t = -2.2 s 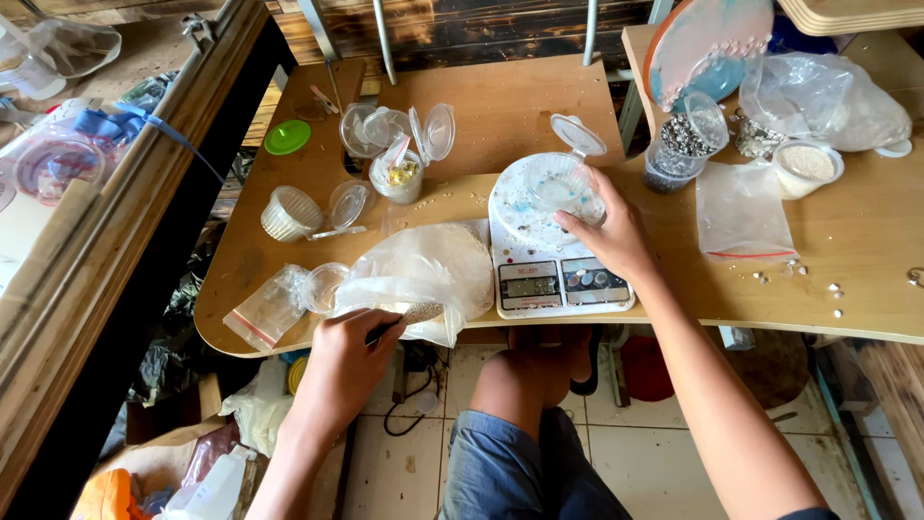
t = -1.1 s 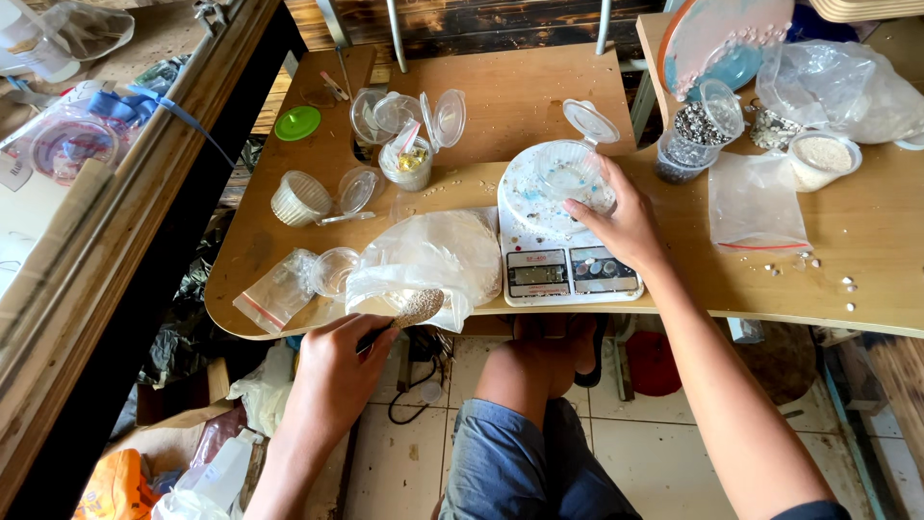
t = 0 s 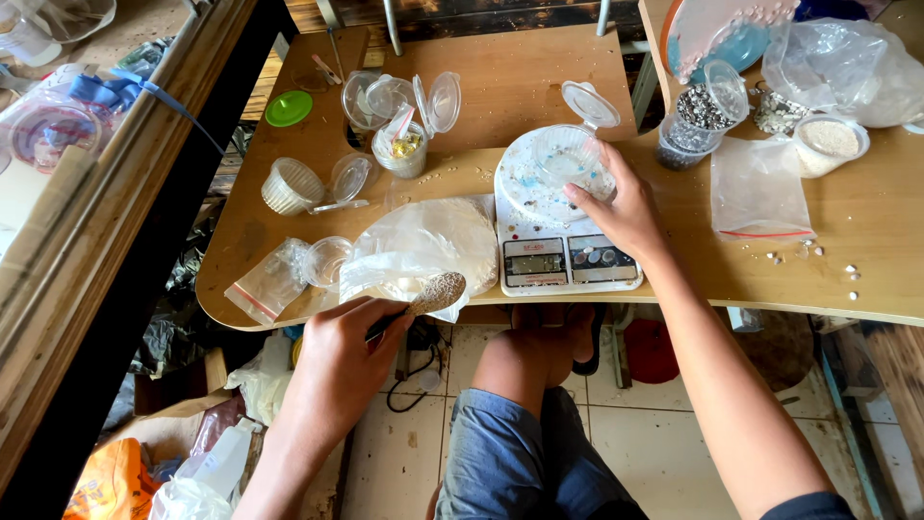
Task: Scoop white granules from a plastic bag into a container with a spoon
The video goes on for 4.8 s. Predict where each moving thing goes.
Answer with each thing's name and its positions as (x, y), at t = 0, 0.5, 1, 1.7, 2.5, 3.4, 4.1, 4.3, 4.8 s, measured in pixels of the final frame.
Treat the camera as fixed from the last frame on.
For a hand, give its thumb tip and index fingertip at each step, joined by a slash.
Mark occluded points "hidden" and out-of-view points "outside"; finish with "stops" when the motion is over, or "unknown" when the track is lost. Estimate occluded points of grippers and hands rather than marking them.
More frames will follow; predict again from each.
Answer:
green plastic spoon: (422, 302) (459, 261) (518, 165) (534, 148) (539, 145) (546, 147) (549, 142) (548, 142) (549, 134)
left hand: (407, 319)/(408, 314) (442, 272)/(449, 267) (501, 179)/(507, 172) (519, 154)/(521, 150) (520, 146)/(525, 151) (515, 140)/(521, 154) (521, 133)/(522, 142) (520, 132)/(520, 138) (512, 123)/(512, 130)

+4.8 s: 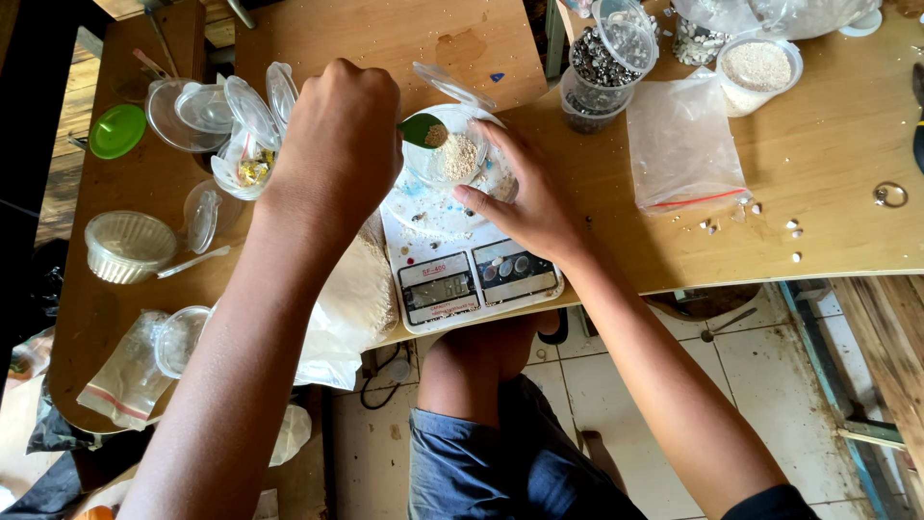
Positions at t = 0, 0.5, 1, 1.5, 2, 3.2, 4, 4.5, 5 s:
green plastic spoon: (413, 130) (418, 119) (416, 119) (295, 235) (270, 436) hidden hidden hidden hidden
left hand: (360, 125)/(363, 135) (351, 130)/(369, 129) (360, 133)/(365, 150) (271, 251)/(246, 292) (256, 460)/(262, 441) (282, 279)/(296, 281) (308, 267)/(315, 280) (312, 264)/(324, 268) (298, 307)/(304, 321)
right hand: (458, 188)/(470, 125) (459, 188)/(471, 126) (459, 186)/(472, 123) (467, 193)/(477, 113) (517, 155)/(506, 107) stops

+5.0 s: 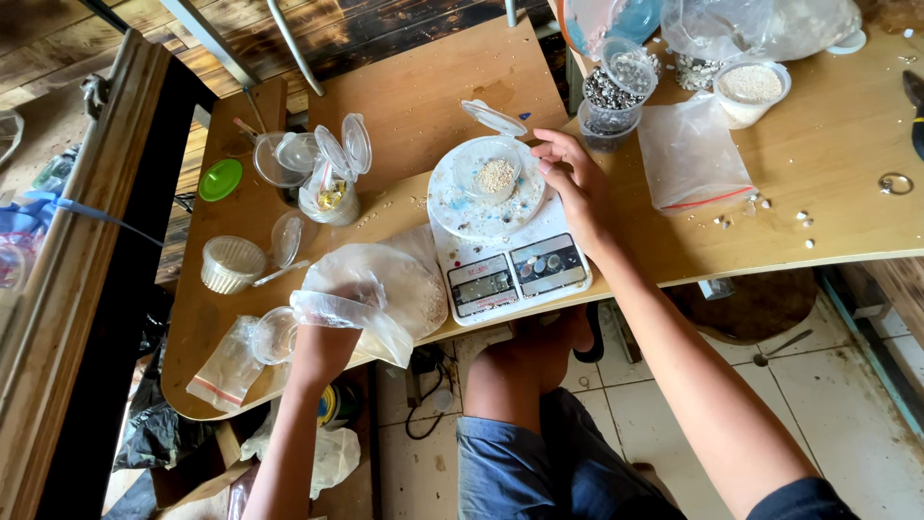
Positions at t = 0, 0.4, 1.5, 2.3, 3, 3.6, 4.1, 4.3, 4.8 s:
green plastic spoon: hidden (336, 336) (343, 354) (335, 373) (394, 255) (439, 184) (450, 167) (452, 164) (453, 158)
left hand: (366, 304)/(371, 316) (357, 335)/(354, 349) (331, 371)/(335, 363) (320, 395)/(327, 381) (367, 277)/(382, 261) (416, 200)/(425, 190) (431, 174)/(439, 166) (434, 169)/(444, 162) (437, 165)/(447, 158)

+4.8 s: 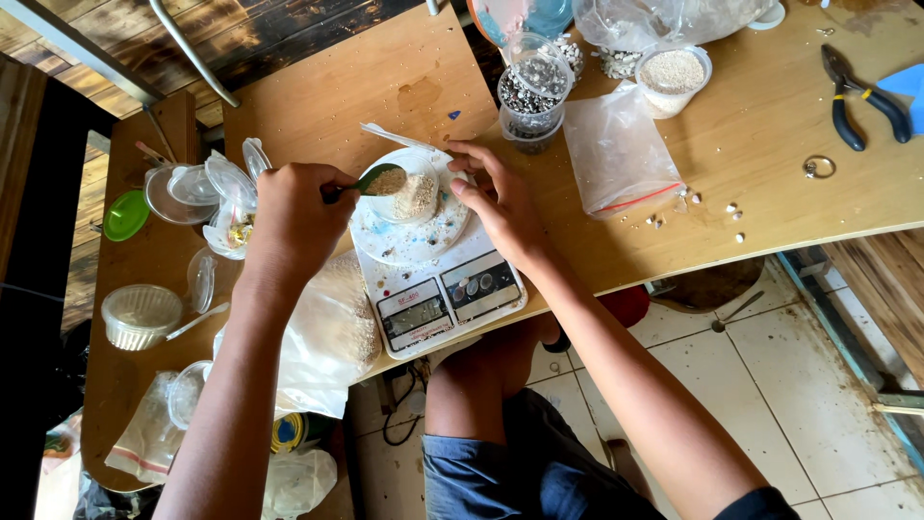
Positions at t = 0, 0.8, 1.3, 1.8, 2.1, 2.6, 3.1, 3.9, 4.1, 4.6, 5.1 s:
green plastic spoon: (365, 183) (351, 202) (358, 282) (449, 352) (397, 358) (240, 277) (264, 151) (371, 251) (356, 258) (334, 244) (316, 207)
translucent plastic bag of white granules: (326, 332) (326, 332) (326, 332) (326, 332) (326, 332) (315, 314) (296, 251) (347, 292) (348, 308) (342, 309) (338, 285)
left hand: (348, 193)/(359, 185) (333, 225)/(338, 206) (368, 312)/(369, 284) (447, 379)/(442, 351) (374, 467)/(345, 424) (259, 397)/(284, 413) (167, 317)/(164, 317) (258, 347)/(252, 346) (241, 357)/(238, 352) (238, 339)/(255, 331) (253, 329)/(258, 323)
right hand: (453, 183)/(448, 147) (456, 180)/(450, 144) (518, 191)/(512, 163) (431, 380)/(441, 404) (377, 380)/(383, 395) (266, 325)/(273, 317) (289, 221)/(282, 208) (345, 272)/(355, 272) (341, 285)/(352, 281) (323, 283)/(329, 279) (312, 250)/(316, 246)

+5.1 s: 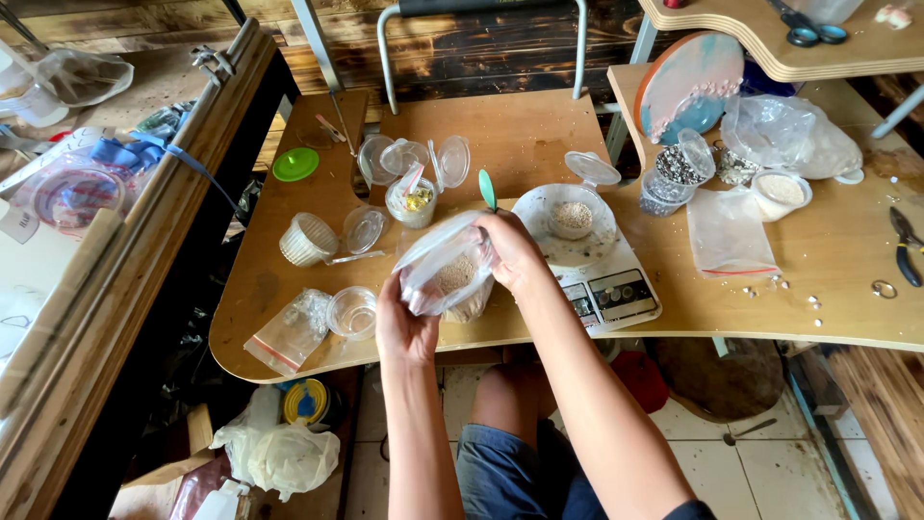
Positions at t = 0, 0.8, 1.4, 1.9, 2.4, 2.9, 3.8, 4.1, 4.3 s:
green plastic spoon: (489, 196) (511, 178) (466, 277) (462, 244) (473, 247) (467, 273) (455, 264) (458, 268) (463, 268)
translucent plastic bag of white granules: (449, 270) (451, 284) (457, 300) (452, 282) (451, 286) (449, 286) (455, 285) (460, 284) (463, 284)
left hand: (403, 273)/(409, 269) (411, 304)/(387, 286) (431, 285)/(425, 279) (437, 306)/(461, 308) (471, 333)/(411, 300) (479, 338)/(424, 291) (473, 333)/(425, 288) stops
right hand: (471, 228)/(475, 226) (488, 245)/(510, 200) (489, 290)/(472, 275) (473, 261)/(478, 244) (485, 247)/(484, 238) (489, 264)/(475, 256) (475, 250)/(461, 254) (473, 260)/(466, 268) (475, 266)/(469, 272)

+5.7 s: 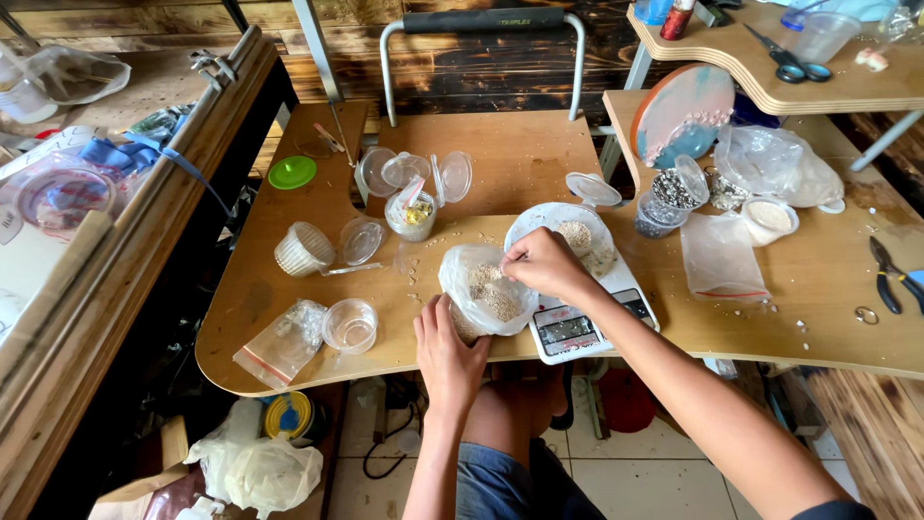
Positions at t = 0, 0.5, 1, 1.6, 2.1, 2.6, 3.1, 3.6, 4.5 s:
green plastic spoon: (497, 272) (504, 268) (524, 247) (586, 226) (591, 225) (589, 223) (589, 224) (589, 222) (484, 285)
right hand: (505, 273)/(503, 277) (522, 269)/(521, 274) (542, 249)/(541, 256) (607, 234)/(602, 238) (618, 229)/(614, 231) (609, 227)/(598, 227) (609, 223)/(603, 223) (610, 224)/(609, 226) (505, 284)/(496, 285)

